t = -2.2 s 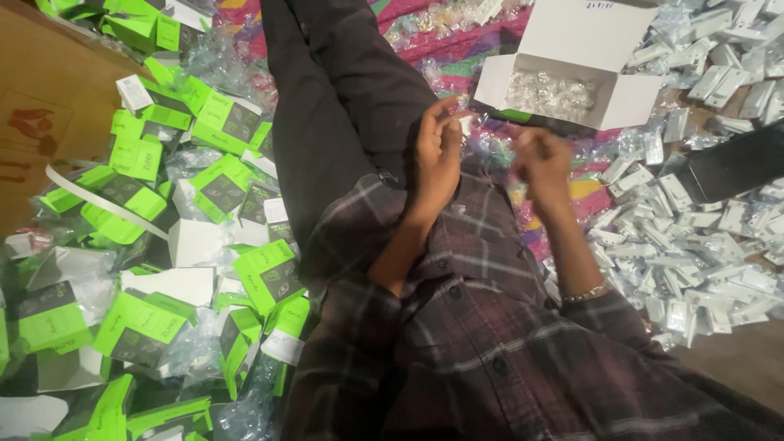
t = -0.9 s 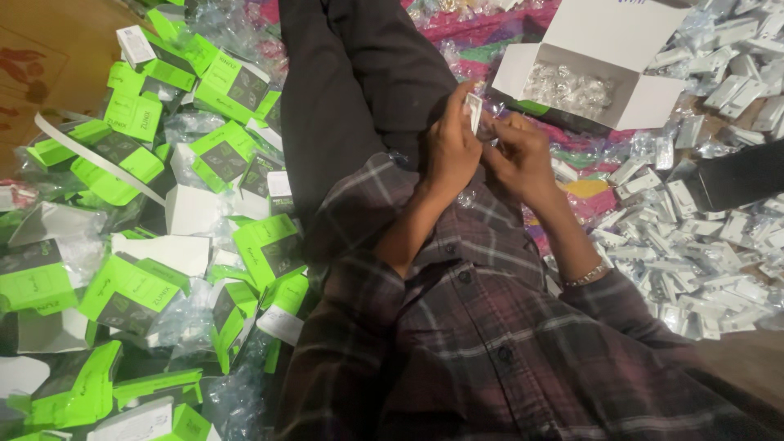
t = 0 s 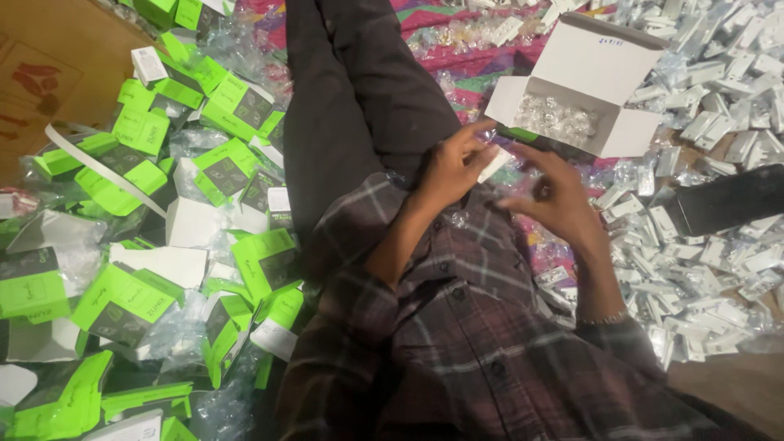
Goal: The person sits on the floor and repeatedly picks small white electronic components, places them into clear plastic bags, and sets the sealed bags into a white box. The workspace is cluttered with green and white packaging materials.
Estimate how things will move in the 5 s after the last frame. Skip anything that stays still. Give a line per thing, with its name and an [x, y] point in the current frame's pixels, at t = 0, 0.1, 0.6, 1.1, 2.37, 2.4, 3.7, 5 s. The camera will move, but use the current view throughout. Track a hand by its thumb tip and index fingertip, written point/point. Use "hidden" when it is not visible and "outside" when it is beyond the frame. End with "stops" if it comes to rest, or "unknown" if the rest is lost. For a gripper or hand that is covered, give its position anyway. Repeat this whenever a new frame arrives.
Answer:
small white switch component: [494, 165] [486, 160] [487, 207] hidden hidden hidden hidden hidden
left hand: [492, 151]/[492, 125] [485, 143]/[491, 125] [468, 134]/[485, 130] [471, 133]/[482, 127] [460, 130]/[485, 123] [459, 129]/[484, 122] [467, 136]/[480, 136] [456, 131]/[479, 132]
right hand: [504, 207]/[516, 152] [482, 193]/[494, 139] [504, 215]/[512, 214] [532, 155]/[537, 123] [507, 176]/[503, 160] [504, 177]/[501, 162] [483, 168]/[482, 156] [472, 165]/[475, 150]

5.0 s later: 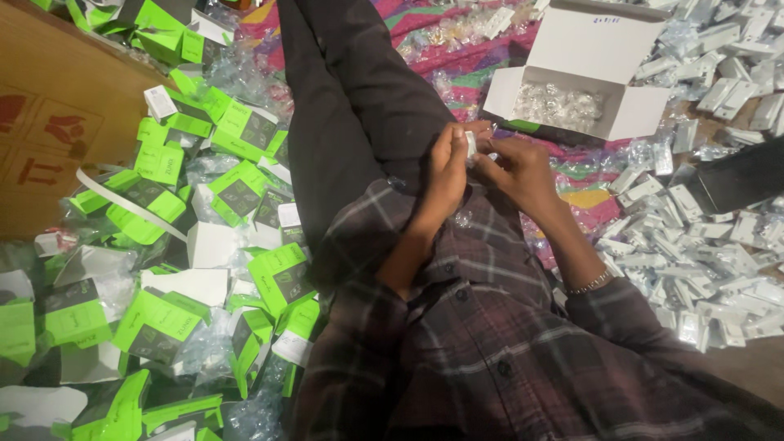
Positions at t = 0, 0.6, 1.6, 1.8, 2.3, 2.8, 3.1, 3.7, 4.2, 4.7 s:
small white switch component: [470, 145] [474, 146] [473, 144] [476, 148] [483, 139] [491, 144] [471, 142] [464, 137] [464, 133] [476, 140]
thin metal pick tool: hidden [492, 150] hidden hidden hidden hidden [512, 124] [515, 126] hidden hidden
left hand: [460, 129]/[483, 127] [471, 133]/[475, 133] [460, 131]/[472, 129] [462, 130]/[478, 130] [496, 140]/[486, 127] [489, 150]/[487, 128] [487, 142]/[474, 116] [460, 128]/[472, 112] [474, 134]/[475, 117] [488, 145]/[485, 117]
right hand: [480, 162]/[481, 146] [483, 155]/[484, 143] [479, 140]/[475, 143] [486, 139]/[487, 139] [498, 129]/[496, 146] [503, 121]/[488, 141] [506, 126]/[496, 145] [503, 132]/[512, 123] [477, 164]/[483, 152] [619, 101]/[625, 95]

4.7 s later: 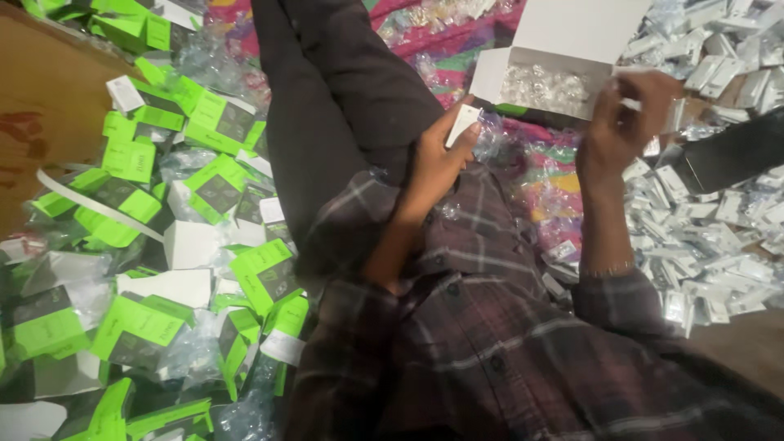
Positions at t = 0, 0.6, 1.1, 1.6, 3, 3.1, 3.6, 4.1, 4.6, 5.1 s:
small white switch component: [462, 125] [483, 173] hidden hidden hidden hidden hidden hidden hidden hidden
small white switch component: hidden hidden hidden hidden [494, 146] [493, 144] [481, 133] [480, 138] [474, 134] [471, 128]
small white switch component: hidden hidden hidden hidden [480, 179] [480, 179] [471, 174] [472, 177] [469, 173] [465, 167]
left hand: [475, 130]/[471, 101] [494, 144]/[485, 104] [470, 128]/[477, 110] [480, 147]/[466, 107] [476, 125]/[506, 131] [471, 124]/[501, 130] [470, 129]/[492, 123] [467, 134]/[488, 129] [469, 128]/[480, 134] [464, 124]/[476, 124]
right hand: [606, 81]/[612, 75] [494, 162]/[486, 149] [551, 30]/[555, 16] [597, 248]/[570, 212] [509, 147]/[510, 136] [498, 158]/[505, 142] [518, 148]/[514, 123] [494, 157]/[493, 144] [487, 146]/[484, 137] [487, 152]/[488, 140]

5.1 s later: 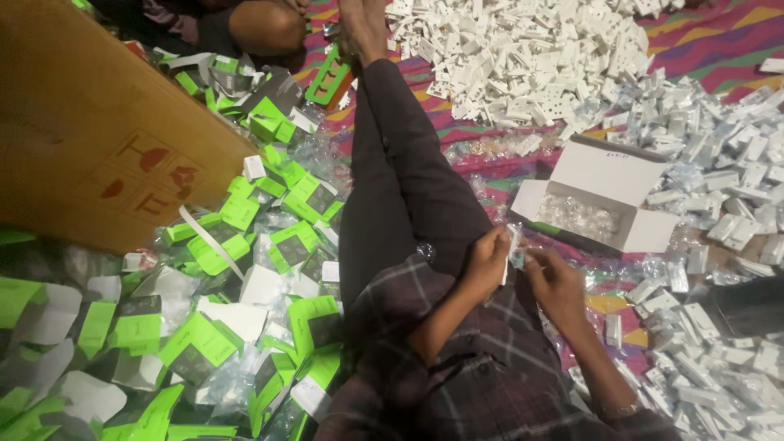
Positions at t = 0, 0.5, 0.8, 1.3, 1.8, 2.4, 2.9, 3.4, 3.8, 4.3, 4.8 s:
small white switch component: [513, 239] [513, 235] [514, 236] [514, 237] [517, 240] [506, 240] [517, 242] [517, 236] [517, 242] [522, 246] [526, 256]
left hand: [508, 234]/[519, 237] [506, 230]/[518, 237] [506, 229]/[518, 240] [507, 230]/[520, 230] [508, 230]/[520, 228] [517, 241]/[517, 237] [527, 240]/[523, 236] [533, 243]/[522, 245] [530, 240]/[515, 244] [531, 257]/[524, 247] [514, 240]/[511, 241]
right hand: [526, 262]/[528, 252] [518, 252]/[520, 245] [518, 250]/[524, 252] [518, 251]/[525, 247] [517, 254]/[525, 238] [513, 252]/[518, 241] [533, 247]/[527, 243] [535, 241]/[532, 236] [531, 239]/[526, 244] [532, 244]/[533, 245] [535, 267]/[529, 241]

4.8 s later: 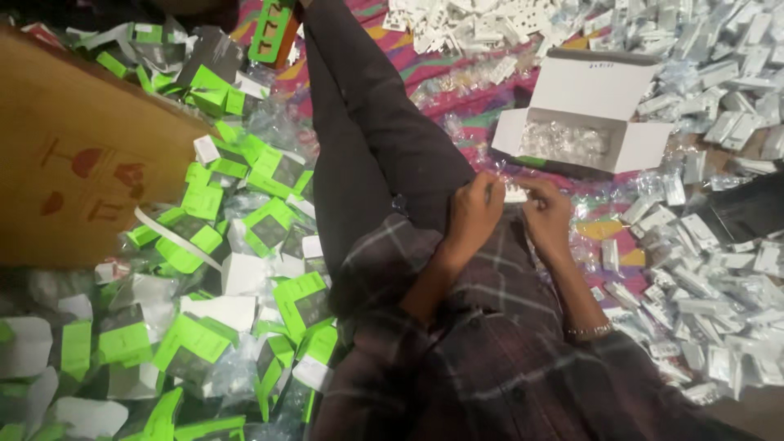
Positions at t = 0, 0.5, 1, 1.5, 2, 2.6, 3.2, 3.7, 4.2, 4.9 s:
small white switch component: [514, 194] [502, 204] [473, 210] [493, 213] [499, 219] [507, 204] [551, 182] hidden hidden hidden
small white switch component: hidden hidden hidden hidden hidden hidden hidden [494, 186] [480, 174] [471, 174]
left hand: [500, 180]/[497, 182] [507, 183]/[497, 192] [456, 189]/[459, 207] [488, 190]/[482, 194] [503, 183]/[505, 179] [505, 181]/[494, 191] [503, 175]/[497, 184] [472, 166]/[486, 154] [462, 163]/[479, 157] [481, 170]/[486, 172]
right hand: [526, 203]/[516, 177] [509, 204]/[505, 192] [487, 199]/[489, 195] [571, 182]/[571, 171] [503, 216]/[494, 194] [515, 204]/[517, 199] [561, 181]/[566, 176] [494, 204]/[499, 183] [528, 197]/[530, 176] [509, 205]/[489, 173]

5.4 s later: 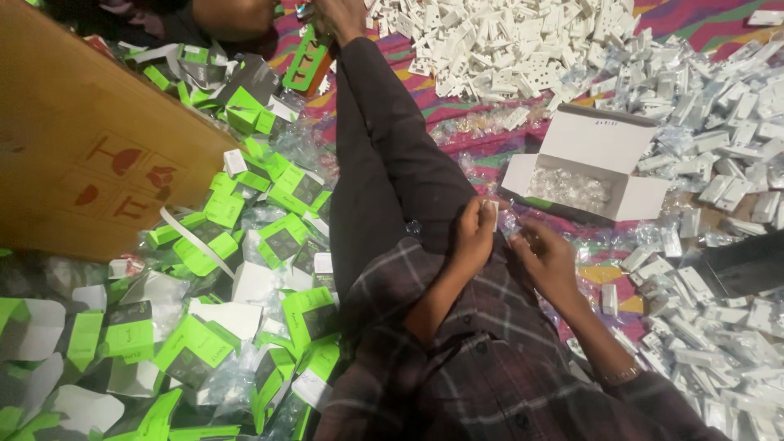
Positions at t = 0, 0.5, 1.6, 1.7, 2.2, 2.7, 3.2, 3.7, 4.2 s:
small white switch component: [492, 216] [499, 210] [516, 217] [512, 216] [518, 232] [520, 234] [522, 205] [520, 209] [510, 202]
left hand: [491, 203]/[502, 206] [510, 216]/[505, 208] [517, 219]/[520, 205] [516, 219]/[517, 201] [520, 219]/[520, 208] [522, 221]/[521, 211] [522, 218]/[515, 198] [518, 218]/[513, 197] [518, 216]/[521, 209]
right hand: [513, 240]/[517, 222] [509, 219]/[507, 218] [523, 227]/[522, 219] [523, 227]/[521, 221] [529, 232]/[525, 230] [531, 232]/[528, 233] [527, 218]/[523, 207] [518, 227]/[523, 199] [517, 230]/[517, 198]

